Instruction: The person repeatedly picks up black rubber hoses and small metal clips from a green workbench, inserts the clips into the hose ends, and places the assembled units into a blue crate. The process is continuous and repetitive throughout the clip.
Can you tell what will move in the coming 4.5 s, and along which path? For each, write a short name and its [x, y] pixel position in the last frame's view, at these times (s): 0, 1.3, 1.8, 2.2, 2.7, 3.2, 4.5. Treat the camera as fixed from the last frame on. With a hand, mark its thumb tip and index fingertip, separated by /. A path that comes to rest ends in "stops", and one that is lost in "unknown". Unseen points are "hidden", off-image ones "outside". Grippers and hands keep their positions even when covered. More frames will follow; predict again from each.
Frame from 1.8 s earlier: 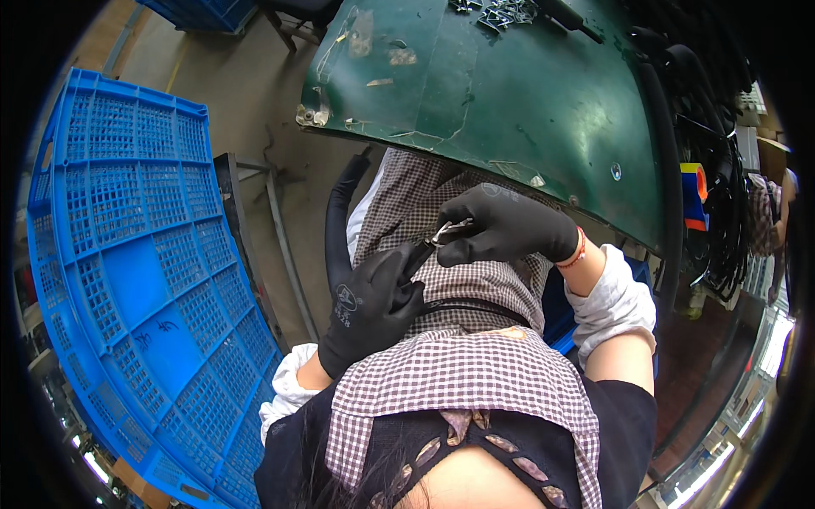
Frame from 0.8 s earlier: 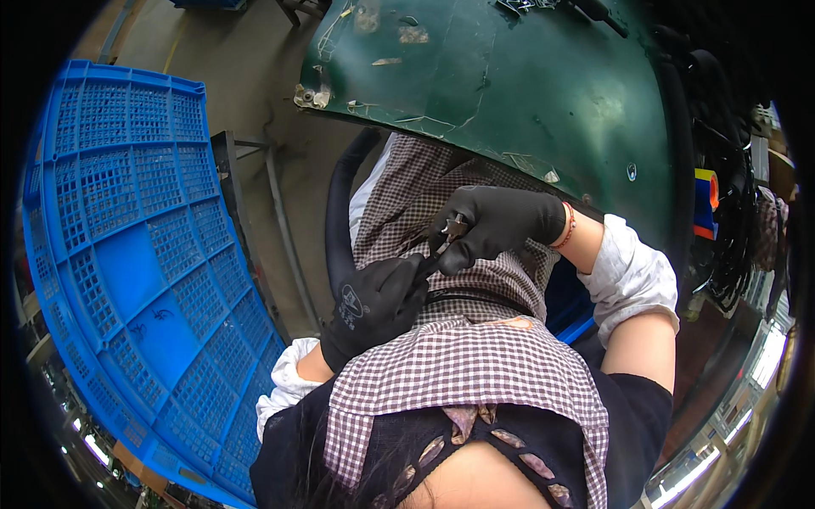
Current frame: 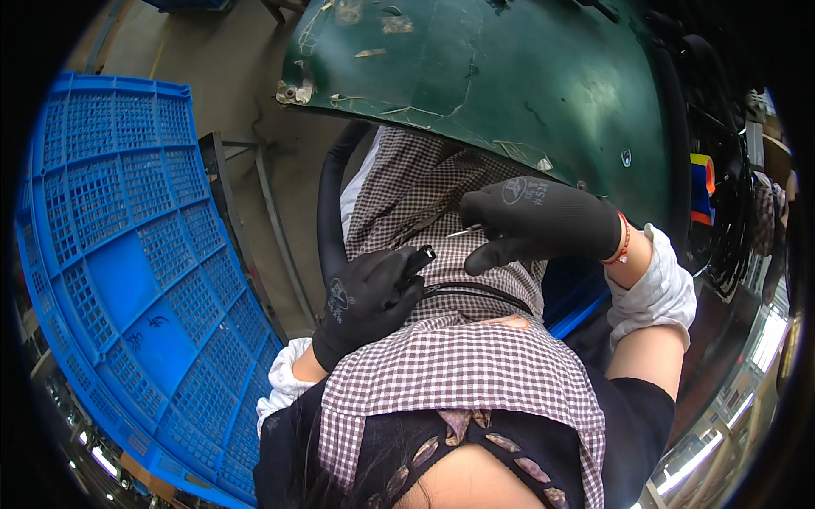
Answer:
curved black foam-covered hose: [331, 242] [326, 244] [320, 265] [320, 263] [321, 265] [321, 267] [158, 172]
flat metal strip tool: [469, 230] [569, 140] [501, 274] [508, 273] [500, 273] [505, 247] [564, 192]
left hand: [421, 287]/[410, 249] [419, 321]/[404, 235] [418, 309]/[393, 269] [425, 309]/[398, 268] [423, 304]/[402, 270] [422, 304]/[403, 272] [184, 295]/[179, 267]
right hand: [474, 252]/[477, 222] [547, 176]/[529, 178] [548, 260]/[522, 244] [552, 258]/[527, 247] [528, 260]/[508, 252] [558, 209]/[524, 215] [518, 219]/[517, 179]

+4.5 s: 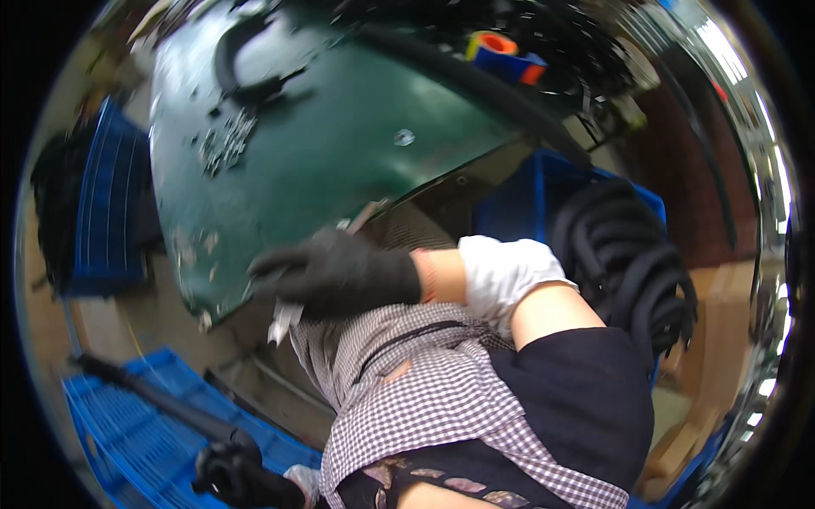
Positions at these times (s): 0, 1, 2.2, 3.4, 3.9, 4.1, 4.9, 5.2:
curved black foam-covered hose: [166, 405] [716, 315] hidden hidden hidden hidden hidden hidden
curved black foam-covered hose: [227, 61] [227, 61] [100, 275] [258, 379] [270, 384] [276, 386] [299, 390] [302, 389]
flat metal strip tool: [325, 265] hidden hidden [317, 343] [305, 339] [313, 323] [325, 341] [334, 344]
small metal clip: hidden hidden hidden [278, 366] [298, 360] [307, 357] hidden hidden
left hand: [217, 461]/[209, 449] [285, 174]/[288, 157] [84, 355]/[61, 333] [304, 377]/[286, 365] [328, 369]/[303, 358] [340, 375]/[303, 361] [365, 389]/[336, 370] [366, 392]/[340, 374]
right hand: [309, 312]/[277, 298] [714, 316]/[718, 319] [338, 102]/[334, 96] [315, 368]/[274, 364] [302, 373]/[316, 361] [310, 363]/[316, 352] [345, 377]/[351, 363] [350, 374]/[353, 364]

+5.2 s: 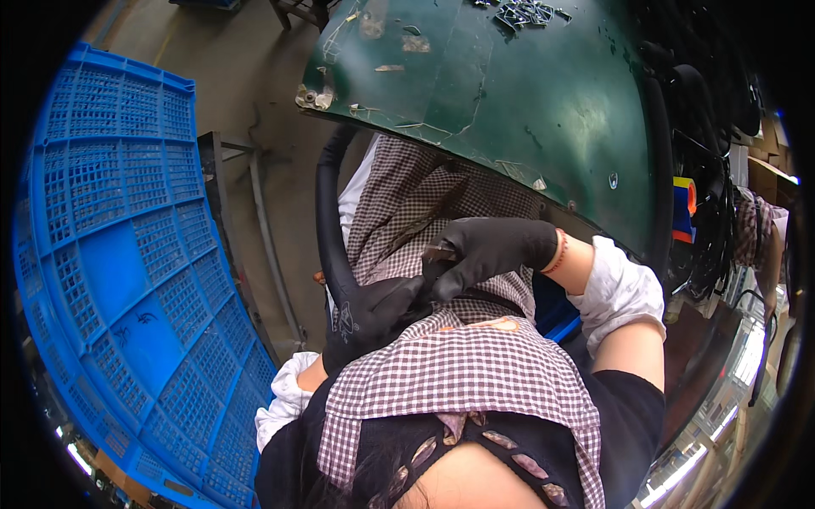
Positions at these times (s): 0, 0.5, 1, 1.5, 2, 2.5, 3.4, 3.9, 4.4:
curved black foam-covered hose: [331, 252] [331, 250] [334, 258] [239, 321] [328, 306] [321, 265] [318, 166] [316, 176] [310, 210]
flat metal strip tool: [443, 252] [527, 225] [537, 221] [492, 174] [484, 153] [459, 150] [539, 92] [574, 69] [506, 189]
left hand: [418, 314]/[415, 280] [426, 309]/[420, 270] [424, 309]/[426, 276] [166, 440]/[131, 418] [169, 373]/[170, 369] [163, 240]/[174, 220] [358, 228]/[331, 173] [358, 216]/[360, 177] [382, 247]/[376, 216]
right hand: [440, 293]/[440, 283] [498, 262]/[489, 257] [482, 274]/[480, 266] [435, 199]/[419, 151] [470, 179]/[452, 157] [454, 167]/[456, 147] [506, 30]/[510, 28] [535, 41]/[534, 35] [439, 226]/[417, 197]

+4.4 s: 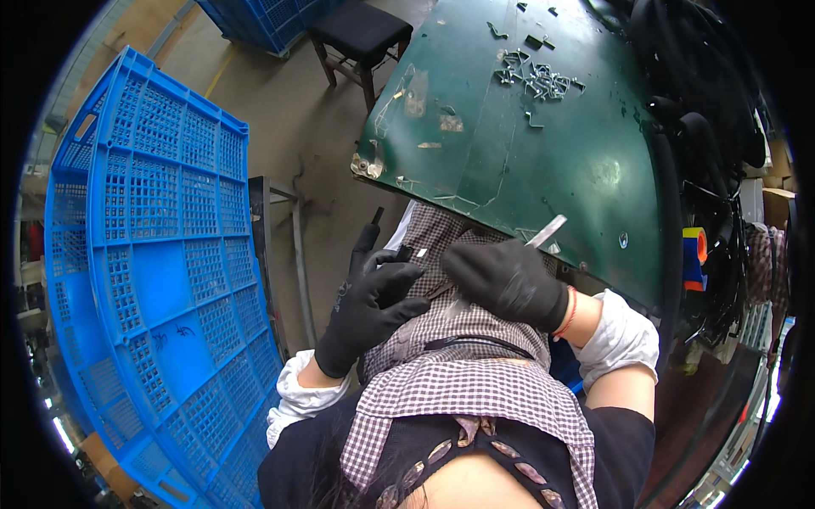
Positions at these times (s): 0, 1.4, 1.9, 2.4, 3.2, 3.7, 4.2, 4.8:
curved black foam-covered hose: [358, 261] [366, 297] [370, 307] [372, 303] [368, 307] [372, 301] [372, 304] [377, 268]
flat metal strip tool: [522, 252] [477, 286] [464, 320] [509, 294] [495, 322] [528, 291] [536, 287] [605, 265]
small metal clip: hidden [452, 319] [456, 330] [460, 339] [455, 333] [451, 329] hidden hidden
left hand: [416, 298]/[413, 271] [446, 342]/[441, 301] [455, 361]/[454, 328] [457, 359]/[453, 325] [458, 352]/[459, 321] [459, 351]/[452, 316] [458, 363]/[463, 336] [408, 331]/[388, 289]
right hand: [465, 283]/[448, 257] [462, 327]/[452, 302] [464, 351]/[461, 333] [473, 346]/[473, 309] [462, 343]/[461, 323] [499, 322]/[496, 315] [484, 340]/[482, 335] [556, 254]/[561, 248]

